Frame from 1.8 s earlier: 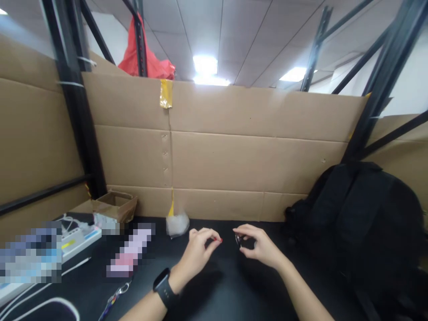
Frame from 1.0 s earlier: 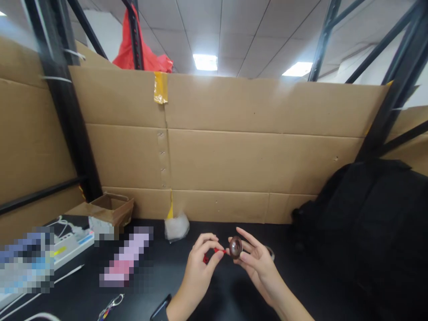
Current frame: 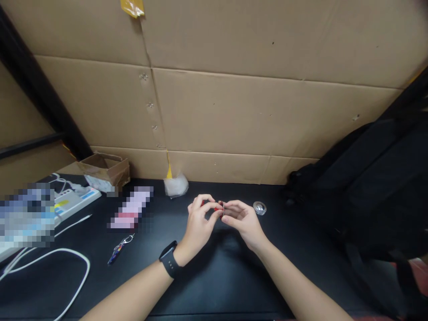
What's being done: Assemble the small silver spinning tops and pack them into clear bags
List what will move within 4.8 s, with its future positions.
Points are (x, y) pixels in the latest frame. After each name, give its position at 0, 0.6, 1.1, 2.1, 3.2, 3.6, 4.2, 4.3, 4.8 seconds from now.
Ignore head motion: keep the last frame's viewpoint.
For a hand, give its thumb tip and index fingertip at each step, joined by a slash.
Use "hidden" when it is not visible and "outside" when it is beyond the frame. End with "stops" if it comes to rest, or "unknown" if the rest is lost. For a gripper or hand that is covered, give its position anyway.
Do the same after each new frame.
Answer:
silver spinning top disc: (223, 209) (223, 210) (220, 217) (219, 202) (228, 206) stops
red plastic stem: (219, 209) (220, 210) (222, 215) (219, 199) (231, 205) stops
left hand: (219, 209)/(221, 209) (220, 209)/(222, 211) (222, 220)/(225, 213) (220, 200)/(220, 200) (222, 199)/(226, 192) (202, 213)/(205, 210) (204, 206)/(204, 207) (206, 205)/(205, 205) (211, 209)/(210, 209)
right hand: (223, 219)/(225, 207) (226, 212)/(225, 213) (228, 219)/(226, 220) (247, 203)/(244, 200) (260, 213)/(254, 203) stops

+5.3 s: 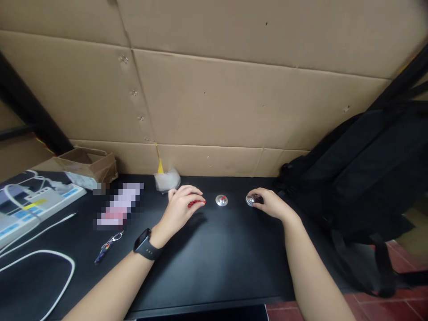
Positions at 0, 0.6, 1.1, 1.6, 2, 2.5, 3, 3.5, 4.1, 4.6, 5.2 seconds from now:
silver spinning top disc: (252, 199) (214, 203) (209, 206) (212, 207) (211, 209) (213, 209) (218, 211) (217, 214) (230, 203) stops
red plastic stem: (199, 202) (211, 204) (207, 205) (210, 207) (212, 208) (214, 210) (216, 211) (218, 213) (233, 203) stops
left hand: (203, 202)/(203, 203) (211, 204)/(212, 204) (207, 205)/(210, 208) (209, 206)/(210, 208) (208, 206)/(210, 208) (208, 208)/(211, 210) (214, 210)/(217, 204) (216, 215)/(219, 212) (211, 211)/(218, 203) (203, 204)/(209, 203) (165, 192)/(167, 181)
right hand: (254, 204)/(248, 198) (217, 213)/(216, 196) (211, 216)/(211, 203) (215, 212)/(212, 205) (216, 208)/(212, 207) (218, 210)/(215, 211) (223, 211)/(222, 213) (222, 215)/(221, 215) (235, 201)/(236, 203) (236, 200)/(237, 202) (236, 196)/(235, 194)

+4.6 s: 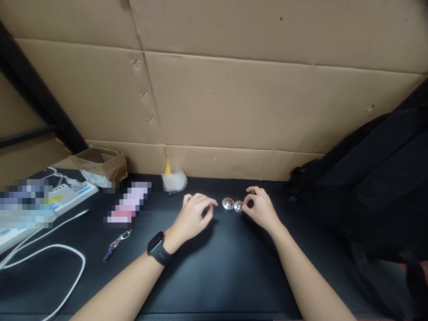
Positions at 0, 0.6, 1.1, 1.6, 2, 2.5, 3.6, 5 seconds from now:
silver spinning top disc: (228, 203) (228, 203) (228, 203) (228, 203) (228, 203) (230, 205) (220, 200) (228, 204)
silver spinning top disc: (239, 206) (239, 206) (239, 206) (239, 206) (239, 206) (237, 207) (235, 200) (230, 204)
red plastic stem: (231, 202) (231, 202) (231, 202) (231, 202) (231, 202) hidden (217, 198) (223, 203)
small clear plastic bag: hidden hidden (173, 181) (194, 185) (236, 249) (231, 246) stops
left hand: (210, 207)/(217, 206) (172, 192)/(174, 181) (167, 187)/(170, 188) (193, 194)/(202, 189) (229, 276)/(240, 250) (232, 203)/(230, 204) (216, 198)/(217, 197) (222, 204)/(224, 205)
right hand: (245, 204)/(245, 206) (245, 199)/(244, 197) (244, 201)/(243, 197) (248, 198)/(246, 195) (248, 198)/(246, 196) (240, 204)/(240, 204) (239, 200)/(237, 202) (232, 206)/(231, 203)

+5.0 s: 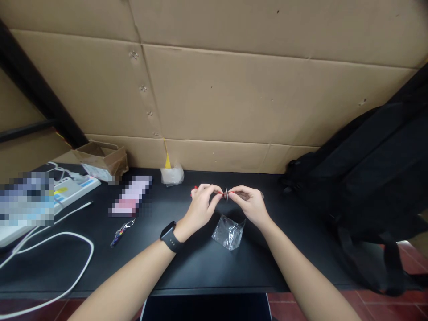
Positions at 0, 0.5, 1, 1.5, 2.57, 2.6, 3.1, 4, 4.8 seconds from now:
silver spinning top disc: (226, 194) (225, 195) (226, 197) (234, 192) (230, 207) (230, 206) (226, 207) (223, 199) (222, 200)
silver spinning top disc: (227, 194) (227, 195) (228, 197) (235, 192) (232, 207) (232, 207) (227, 207) hidden hidden
small clear plastic bag: (228, 233) (228, 233) (228, 233) (230, 233) (219, 205) (219, 204) (218, 202) (223, 204) (221, 203)
left hand: (220, 194)/(223, 195) (221, 195)/(223, 195) (222, 197)/(223, 197) (227, 227)/(229, 227) (223, 233)/(233, 219) (223, 234)/(233, 219) (222, 238)/(232, 219) (221, 232)/(231, 220) (215, 212)/(214, 213)
right hand: (230, 195)/(229, 193) (229, 197)/(228, 195) (230, 197)/(226, 189) (233, 200)/(232, 186) (229, 211)/(228, 206) (229, 211)/(227, 207) (226, 210)/(228, 201) (230, 203)/(233, 199) (228, 210)/(228, 209)

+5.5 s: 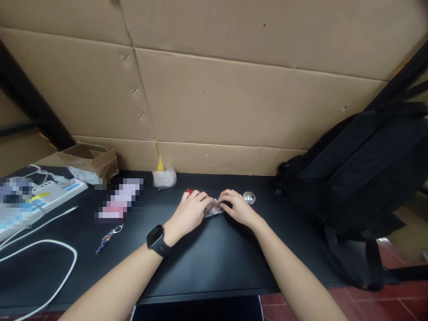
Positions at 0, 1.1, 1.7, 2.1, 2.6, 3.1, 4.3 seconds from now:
silver spinning top disc: (215, 207) (215, 209) (191, 178) (181, 175) stops
small clear plastic bag: (214, 209) (215, 209) (191, 178) (181, 175) stops
silver spinning top disc: (249, 197) (249, 197) (249, 197) (249, 197) (249, 197) (248, 197) (227, 190)
left hand: (203, 208)/(212, 206) (208, 207)/(210, 207) (213, 246)/(223, 230) (211, 247)/(222, 227) (210, 249)/(223, 229) (186, 205)/(186, 200) (203, 197)/(210, 195)
right hand: (224, 205)/(217, 204) (223, 211)/(218, 204) (196, 180)/(195, 177) (184, 175)/(184, 173) (250, 201)/(247, 186) (250, 203)/(248, 191) (227, 199)/(228, 184)

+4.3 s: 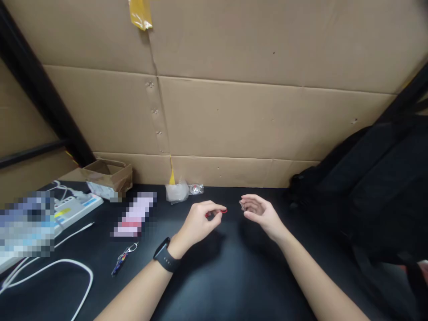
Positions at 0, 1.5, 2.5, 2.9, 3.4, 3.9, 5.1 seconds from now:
silver spinning top disc: (243, 206) (232, 215) (230, 217) (230, 217) (232, 218) (235, 224) (236, 215)
red plastic stem: (221, 211) (227, 214) (226, 217) (224, 215) (229, 220) (235, 220) (239, 214)
left hand: (220, 214)/(227, 212) (227, 215)/(229, 215) (225, 217)/(228, 217) (225, 215)/(227, 215) (228, 218)/(229, 217) (230, 220)/(232, 216) (177, 196)/(177, 188)
right hand: (245, 215)/(243, 199) (233, 227)/(234, 207) (231, 225)/(233, 215) (233, 223)/(229, 214) (234, 219)/(230, 218) (241, 219)/(236, 222) (242, 210)/(241, 213)

